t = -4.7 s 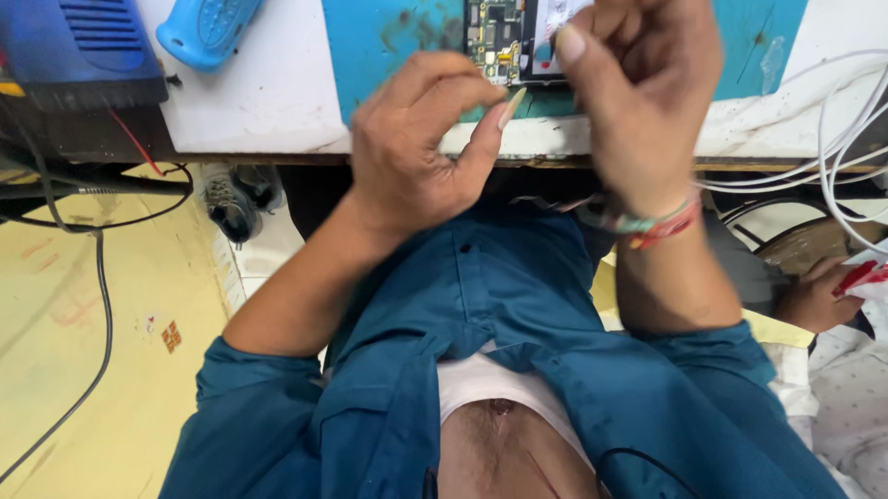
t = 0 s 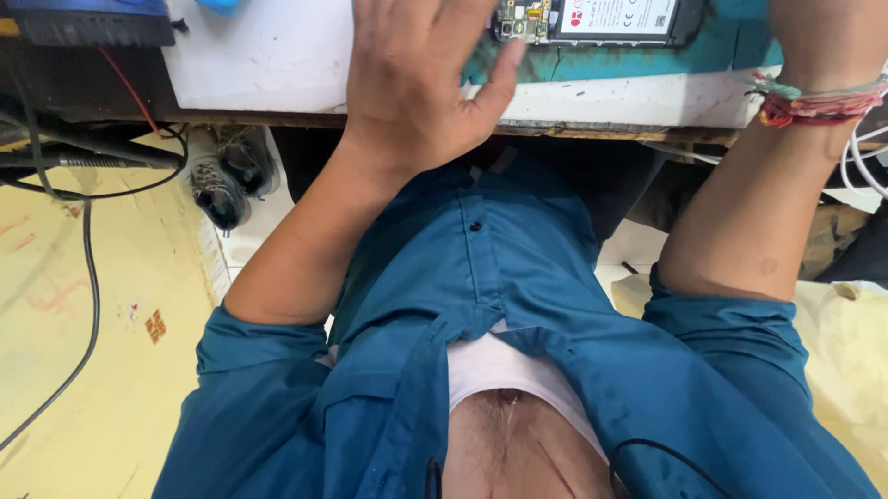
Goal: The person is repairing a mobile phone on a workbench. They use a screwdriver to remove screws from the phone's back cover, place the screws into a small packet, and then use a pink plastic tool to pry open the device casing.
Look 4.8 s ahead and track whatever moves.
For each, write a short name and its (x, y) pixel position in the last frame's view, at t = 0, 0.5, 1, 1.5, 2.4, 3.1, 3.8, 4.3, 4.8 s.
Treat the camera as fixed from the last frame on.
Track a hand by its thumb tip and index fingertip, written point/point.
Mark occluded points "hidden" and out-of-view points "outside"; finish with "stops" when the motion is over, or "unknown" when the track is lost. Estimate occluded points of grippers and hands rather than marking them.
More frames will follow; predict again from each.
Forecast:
black plastic inner phone cover: hidden hidden (526, 12) (535, 13) (537, 8) outside (541, 1) (532, 7) (530, 10)

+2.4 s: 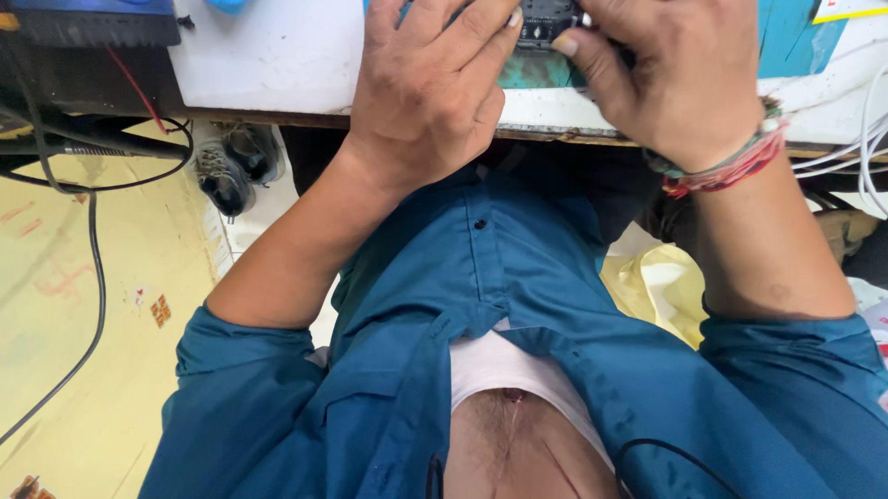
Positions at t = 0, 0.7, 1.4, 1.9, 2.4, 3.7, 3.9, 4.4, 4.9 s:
opened black smartphone with white battery: (602, 16) (602, 16) (602, 16) hidden hidden outside outside outside outside
black plastic inner phone cover: (547, 17) (552, 8) (555, 10) (543, 18) (539, 20) outside outside outside outside
left hand: (475, 74)/(503, 24) (505, 65)/outside (506, 104)/(516, 9) (494, 112)/(505, 8) (509, 117)/(508, 9) (525, 123)/outside (527, 122)/outside (529, 128)/(515, 10) (531, 110)/(515, 10)
right hand: (579, 60)/(595, 26) (584, 51)/outside (585, 54)/outside (579, 36)/outside (578, 28)/outside (543, 59)/outside (553, 61)/outside (703, 34)/(758, 0) (867, 25)/outside

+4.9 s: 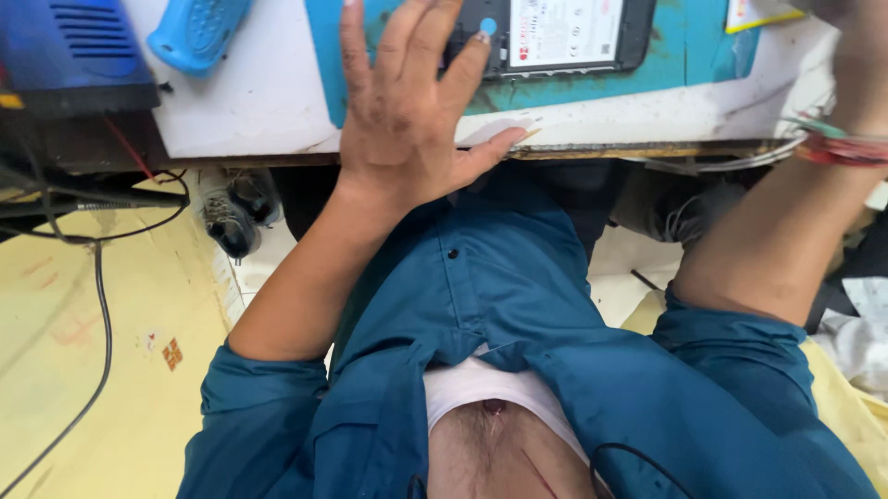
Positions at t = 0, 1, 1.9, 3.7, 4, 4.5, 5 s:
yellow and white screw packet: (766, 11) (817, 29) (424, 68) (326, 55) (324, 58) (294, 69) (302, 67)
pink utility knife: hidden hidden hidden hidden hidden (447, 74) (423, 113)
left hand: (494, 133)/(467, 48) (494, 126)/(476, 49) (460, 63)/(452, 64) (360, 73)/(310, 26) (344, 81)/(311, 34) (307, 86)/(279, 50) (305, 93)/(285, 66)
right hand: (813, 15)/outside (816, 14)/(802, 11) (471, 78)/(475, 63) unknown

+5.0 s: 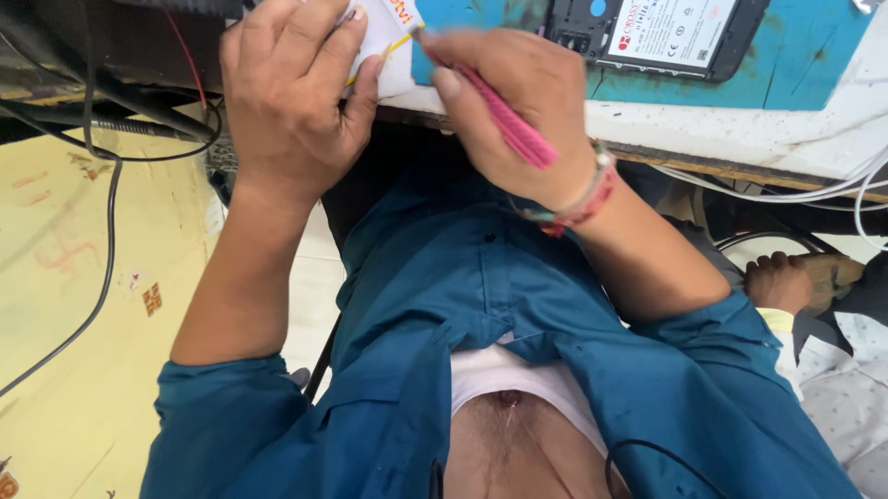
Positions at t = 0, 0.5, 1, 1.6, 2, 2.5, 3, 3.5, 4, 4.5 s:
yellow and white screw packet: (379, 30) (371, 17) hidden hidden hidden (391, 39) (381, 90) (385, 40) (429, 8) outside
pink utility knife: (497, 108) (429, 72) (422, 89) (422, 93) (422, 99) (448, 163) (571, 135) (756, 57) (873, 78) (778, 83)
left hand: (368, 58)/(353, 24) (366, 64)/(356, 17) (362, 65)/(360, 16) (364, 69)/(357, 18) (361, 70)/(356, 19) (357, 81)/(359, 31) (366, 117)/(369, 78) (384, 34)/(383, 26) unknown
right hand: (443, 82)/(439, 35) (393, 43)/outside (407, 58)/(385, 15) (396, 57)/(383, 19) (398, 59)/(383, 24) (429, 127)/(414, 91) (512, 113)/(488, 128) (708, 45)/(685, 94) (831, 51)/(833, 77) (764, 45)/(788, 8)

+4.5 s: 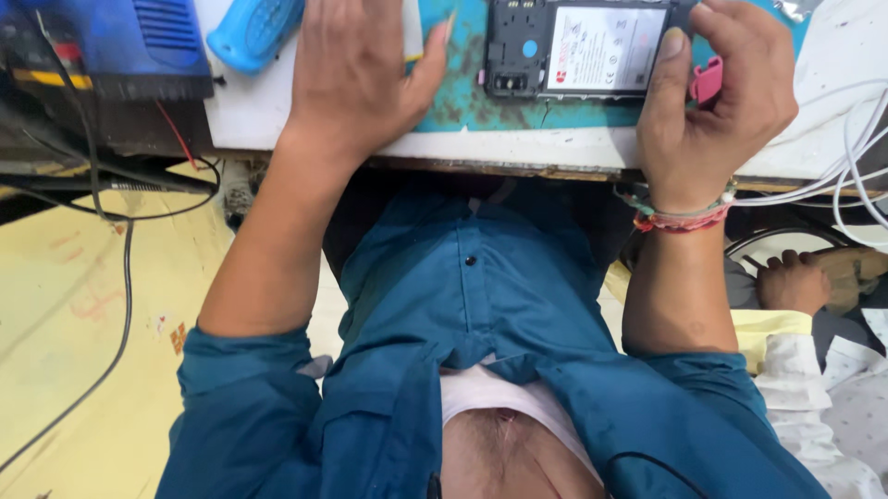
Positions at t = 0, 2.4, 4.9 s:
opened black smartphone with white battery: (591, 49) (581, 55) (500, 58)
black plastic inner phone cover: (518, 47) (506, 55) (449, 61)
yellow and white screw packet: (408, 28) (394, 28) (365, 61)
pink utility knife: (706, 80) (696, 80) (728, 38)
left hand: (443, 30)/outside (401, 48)/(367, 5) (390, 73)/(336, 19)
right hand: (687, 47)/(699, 13) (683, 51)/(694, 27) outside

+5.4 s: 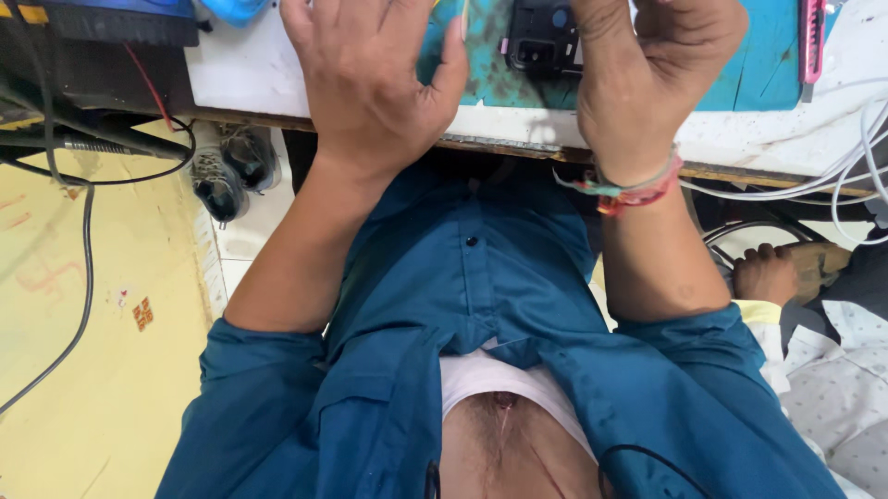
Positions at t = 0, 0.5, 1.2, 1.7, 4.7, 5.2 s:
yellow and white screw packet: (379, 19) (350, 16) stops
red precision screwdriver: hidden hidden (609, 18) (617, 35) hidden hidden
left hand: (442, 29)/outside (456, 29)/outside (489, 45)/(492, 25) (512, 61)/(506, 32) (541, 76)/outside (542, 74)/outside

